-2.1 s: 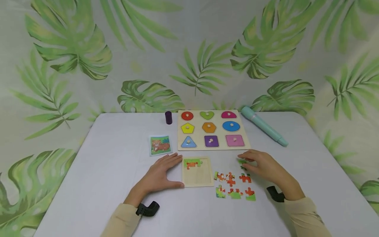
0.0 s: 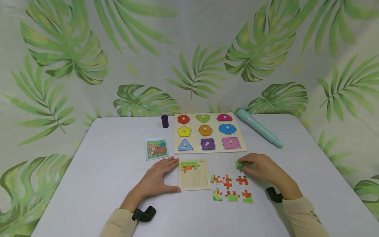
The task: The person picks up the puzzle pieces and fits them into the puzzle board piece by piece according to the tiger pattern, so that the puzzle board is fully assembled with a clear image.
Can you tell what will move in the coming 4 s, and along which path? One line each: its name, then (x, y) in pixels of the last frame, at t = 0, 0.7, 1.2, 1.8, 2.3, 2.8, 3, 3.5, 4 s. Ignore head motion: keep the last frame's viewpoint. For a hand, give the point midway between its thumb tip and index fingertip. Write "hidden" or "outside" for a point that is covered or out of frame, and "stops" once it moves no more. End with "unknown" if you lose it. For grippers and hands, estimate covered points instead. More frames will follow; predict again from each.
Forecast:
green foliage corner puzzle piece: (240, 165) (236, 164) (233, 161) (229, 159) (225, 156) (218, 157) (216, 156) (213, 156) (209, 159)
right hand: (242, 165) (239, 165) (237, 161) (232, 159) (227, 157) (221, 157) (218, 156) (215, 156) (211, 159)

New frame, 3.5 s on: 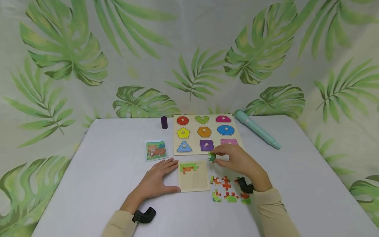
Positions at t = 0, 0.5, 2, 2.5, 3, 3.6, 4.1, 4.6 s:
green foliage corner puzzle piece: (212, 157) (208, 160) (201, 165) stops
right hand: (214, 157) (211, 160) (204, 167) stops

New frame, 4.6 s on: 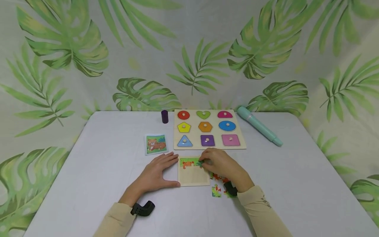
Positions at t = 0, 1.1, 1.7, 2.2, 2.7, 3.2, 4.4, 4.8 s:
right hand: (203, 164) (203, 164) (202, 165) (203, 163) (204, 162) (210, 166) (213, 173) (215, 173)

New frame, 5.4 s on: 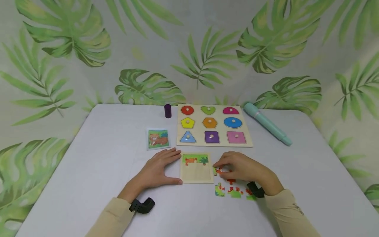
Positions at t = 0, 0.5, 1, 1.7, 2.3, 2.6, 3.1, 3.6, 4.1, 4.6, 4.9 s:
orange and green edge puzzle piece: (218, 171) (218, 170) (218, 167) (216, 165) (214, 164) (212, 162) (208, 162) (205, 163) (200, 162) (195, 161) (194, 162)
right hand: (218, 172) (219, 171) (218, 168) (217, 165) (215, 165) (214, 163) (210, 163) (207, 163) (201, 163) (196, 163) (195, 163)

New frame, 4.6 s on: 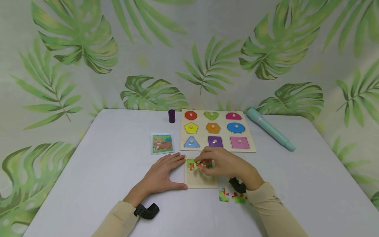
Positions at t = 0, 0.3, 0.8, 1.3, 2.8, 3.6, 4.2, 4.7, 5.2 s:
orange and green edge puzzle piece: (199, 165) (198, 166) (195, 168) (192, 171) stops
right hand: (200, 167) (199, 167) (197, 168) (195, 171) (193, 172) (193, 172) (193, 172) (194, 171) (200, 169)

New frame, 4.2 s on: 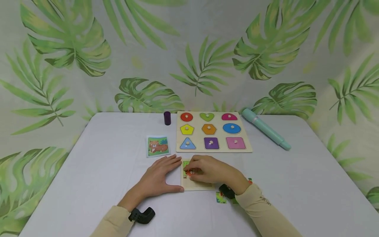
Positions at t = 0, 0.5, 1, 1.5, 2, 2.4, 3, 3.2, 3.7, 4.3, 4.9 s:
right hand: (190, 174) (191, 173) (196, 171) (204, 170) (213, 170) (218, 170) (226, 171) (228, 172) (232, 176) (231, 180) (232, 180)

